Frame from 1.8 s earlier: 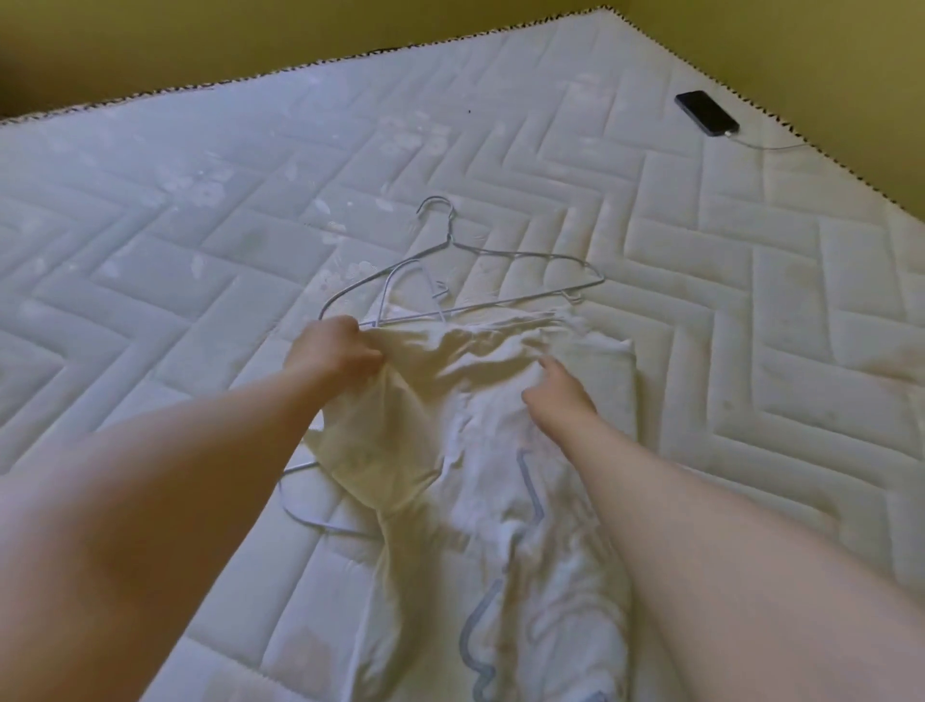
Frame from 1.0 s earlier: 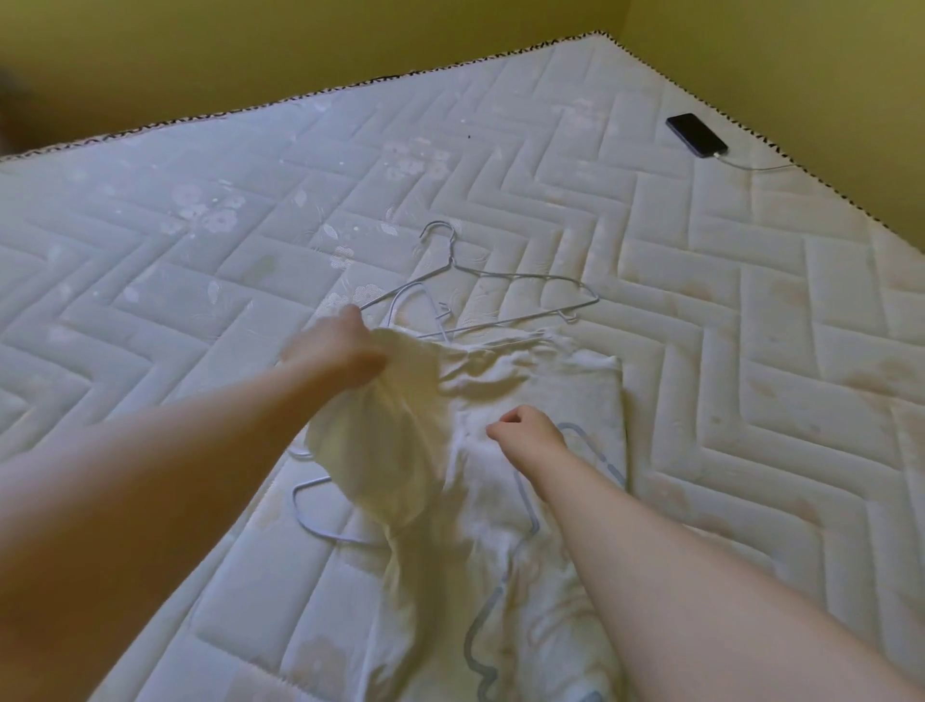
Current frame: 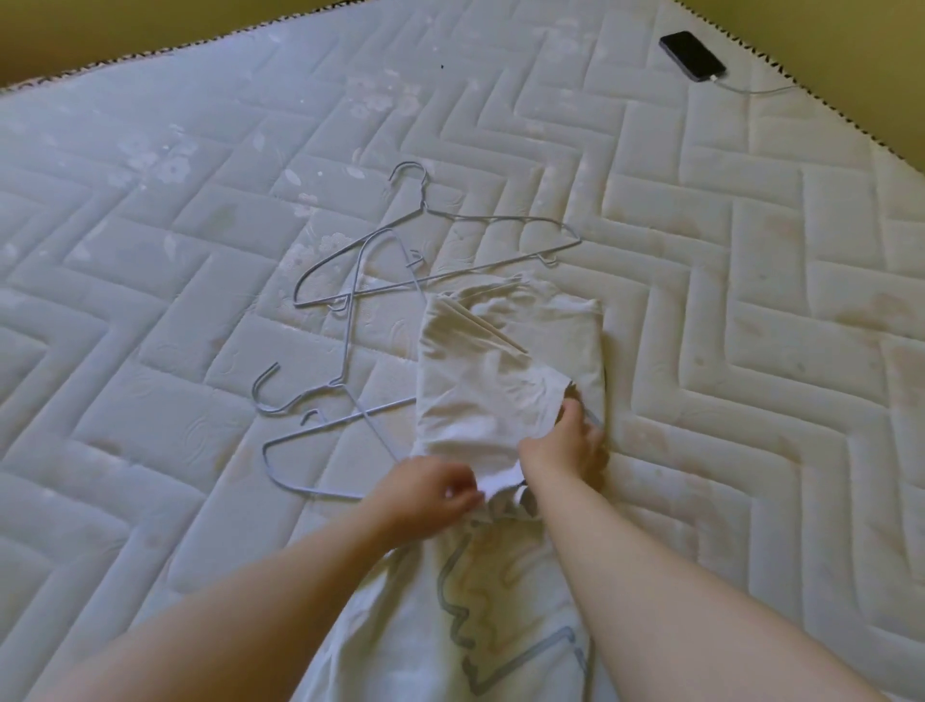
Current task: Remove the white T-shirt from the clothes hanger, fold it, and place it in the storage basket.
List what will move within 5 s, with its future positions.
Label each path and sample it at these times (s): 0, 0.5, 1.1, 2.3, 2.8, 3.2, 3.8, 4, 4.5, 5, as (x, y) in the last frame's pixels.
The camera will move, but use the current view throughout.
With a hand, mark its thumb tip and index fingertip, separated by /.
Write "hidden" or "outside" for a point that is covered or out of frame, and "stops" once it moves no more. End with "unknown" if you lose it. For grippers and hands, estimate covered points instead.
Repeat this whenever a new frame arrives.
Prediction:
white T-shirt: (477, 543) (486, 545) (491, 490) (439, 643) outside outside (471, 659) (471, 626) outside outside
left hand: (481, 485)/(471, 487) (462, 400)/(460, 385) (436, 308)/(440, 292) outside outside outside outside outside outside outside/(414, 700)
right hand: (541, 438)/(564, 399) (538, 426)/(545, 414) (592, 335)/(583, 332) outside outside outside outside outside outside outside

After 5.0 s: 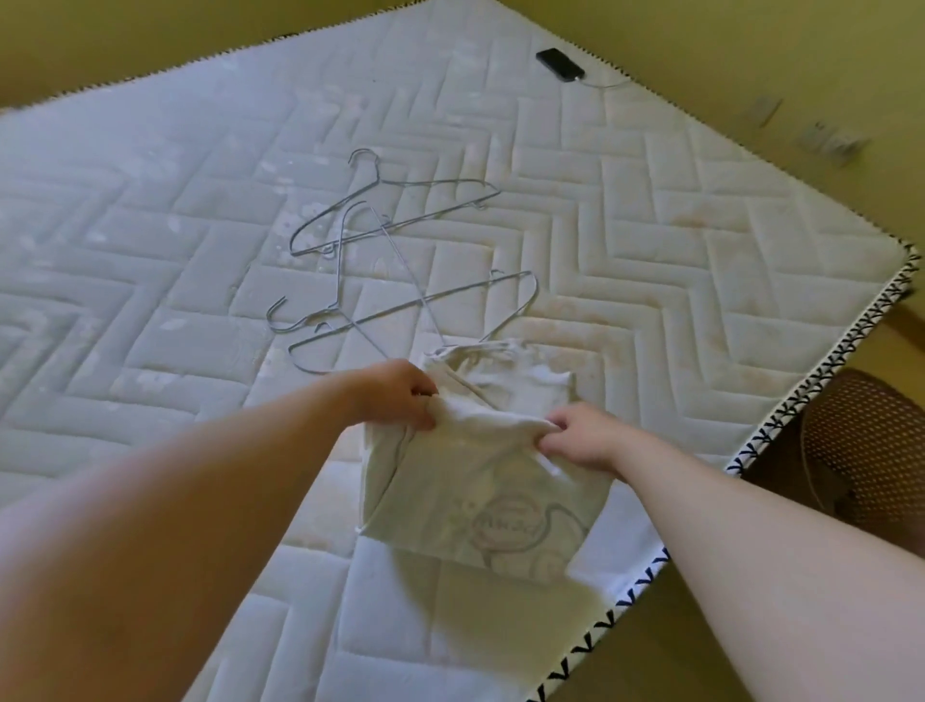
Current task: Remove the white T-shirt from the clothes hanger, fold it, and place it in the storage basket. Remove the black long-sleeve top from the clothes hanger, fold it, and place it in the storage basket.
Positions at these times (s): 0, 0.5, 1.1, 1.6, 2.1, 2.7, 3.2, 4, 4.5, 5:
white T-shirt: (484, 463) (489, 439) (486, 434) (516, 433) (853, 433) outside (835, 487) (794, 496) (826, 497) (826, 497)
left hand: (435, 420)/(437, 410) (458, 359)/(418, 327) (453, 369)/(394, 337) (497, 394)/(461, 400) (836, 369)/(780, 363) outside (819, 455)/(794, 449) (782, 478)/(773, 450) outside/(910, 424) outside
right hand: (538, 444)/(537, 453) (535, 375)/(578, 360) (531, 402)/(588, 408) (559, 422)/(565, 423) (905, 429)/(892, 423) outside (869, 501)/(858, 500) (821, 501)/(834, 504) outside outside

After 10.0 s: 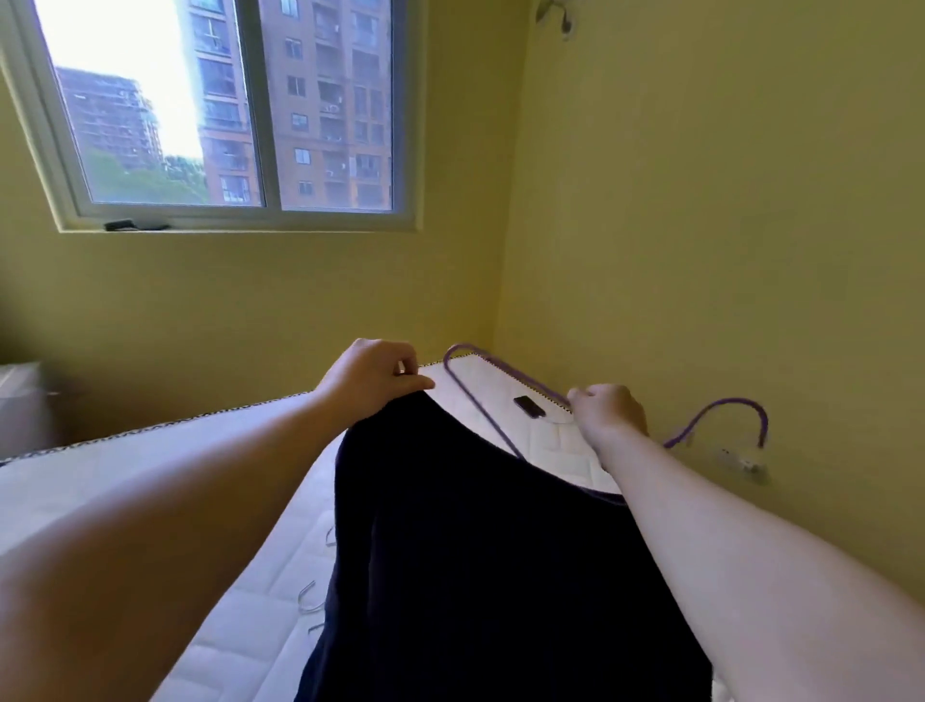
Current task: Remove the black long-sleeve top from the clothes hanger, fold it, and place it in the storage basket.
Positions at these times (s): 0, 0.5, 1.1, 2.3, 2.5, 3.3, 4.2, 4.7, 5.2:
black long-sleeve top: (499, 593) (447, 605) (455, 643) (461, 606) (446, 628) (458, 640) outside outside hidden
purple clothes hanger: (607, 449) (572, 397) (517, 463) (523, 543) stops
left hand: (430, 381)/(411, 381) (471, 451)/(456, 447) (430, 482)/(431, 483) (451, 437)/(455, 428) (416, 404)/(424, 396) (443, 411)/(433, 395) (413, 507)/(408, 491) (282, 361)/(271, 350) outside
right hand: (581, 390)/(579, 415) (585, 313)/(574, 338) (555, 448)/(543, 454) (449, 474)/(439, 470) (440, 438)/(440, 435) (540, 265)/(561, 269) (746, 250)/(761, 246) (839, 335)/(859, 324) outside

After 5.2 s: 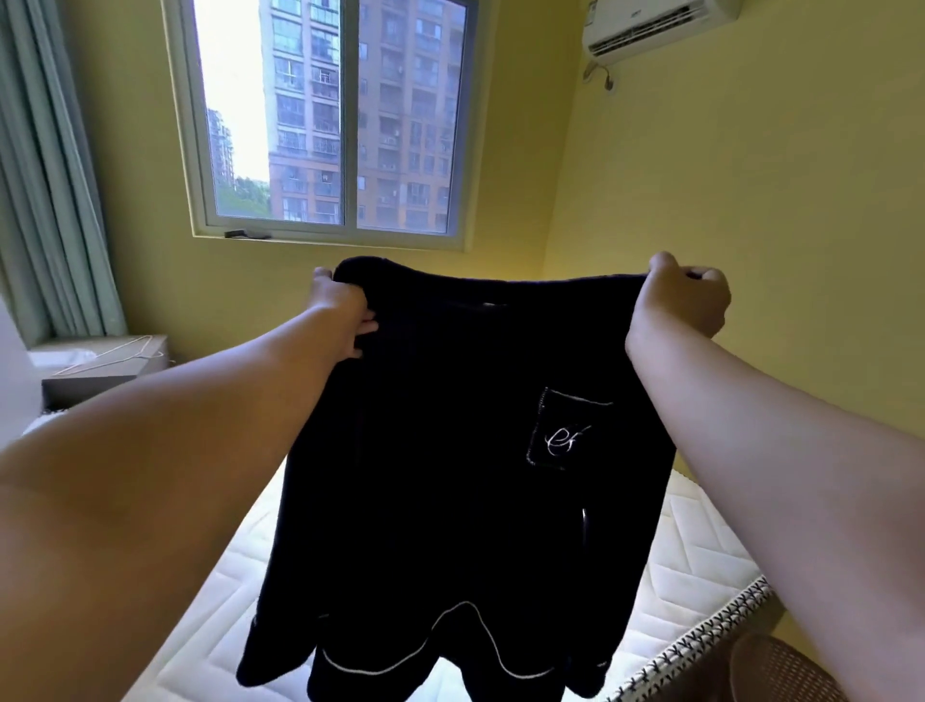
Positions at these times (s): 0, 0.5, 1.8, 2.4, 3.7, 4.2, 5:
black long-sleeve top: (470, 470) (464, 485) (496, 460) (472, 525) (459, 501) (483, 532) (490, 526)
left hand: (343, 279)/(357, 278) (352, 271)/(340, 267) (452, 383)/(443, 365) (429, 491)/(426, 485) (424, 476)/(430, 473) (435, 506)/(444, 499) (433, 466)/(436, 463)
right hand: (663, 258)/(668, 267) (681, 272)/(685, 281) (550, 383)/(558, 374) (479, 491)/(478, 491) (421, 475)/(400, 483) (519, 520)/(532, 527) (548, 487)/(555, 488)

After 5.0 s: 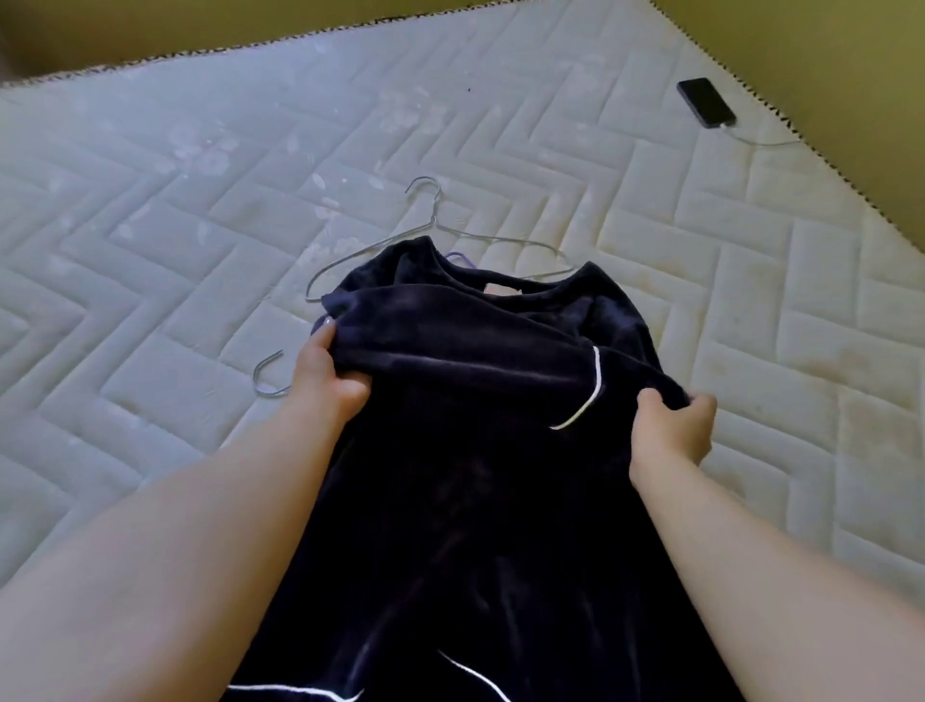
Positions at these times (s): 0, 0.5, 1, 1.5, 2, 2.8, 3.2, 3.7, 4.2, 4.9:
black long-sleeve top: (477, 499) (483, 465) (485, 452) (478, 459) (496, 452) (455, 471) (506, 486) (744, 501) (666, 466) (475, 438)
left hand: (353, 321)/(357, 317) (385, 341)/(399, 318) (444, 338)/(450, 297) (568, 426)/(590, 390) (575, 343)/(567, 343) (691, 552)/(697, 475) (776, 525)/(767, 461) outside outside/(906, 312) (409, 257)/(418, 304)
right hand: (656, 393)/(673, 389) (607, 398)/(626, 403) (645, 378)/(657, 403) (651, 448)/(676, 431) (679, 464)/(668, 506) (788, 632)/(801, 608) (823, 585)/(804, 585) outside outside/(921, 269) (530, 405)/(539, 379)

